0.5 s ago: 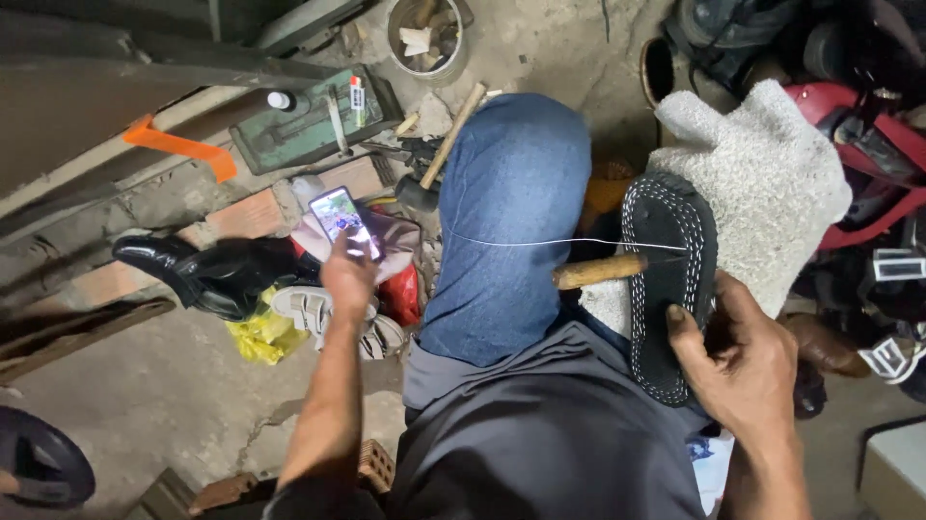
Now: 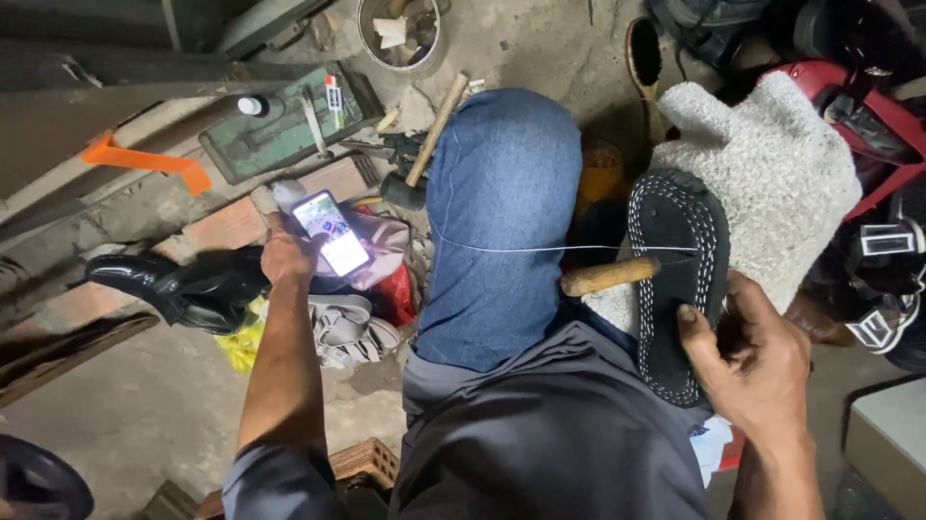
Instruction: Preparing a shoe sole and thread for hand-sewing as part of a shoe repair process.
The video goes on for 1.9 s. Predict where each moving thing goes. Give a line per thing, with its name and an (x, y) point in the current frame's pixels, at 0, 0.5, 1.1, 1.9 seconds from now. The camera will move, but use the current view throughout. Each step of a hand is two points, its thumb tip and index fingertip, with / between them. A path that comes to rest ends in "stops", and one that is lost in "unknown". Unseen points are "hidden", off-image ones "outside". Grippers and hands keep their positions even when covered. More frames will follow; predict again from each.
left hand: (327, 232)/(280, 220) (295, 220)/(286, 237) stops

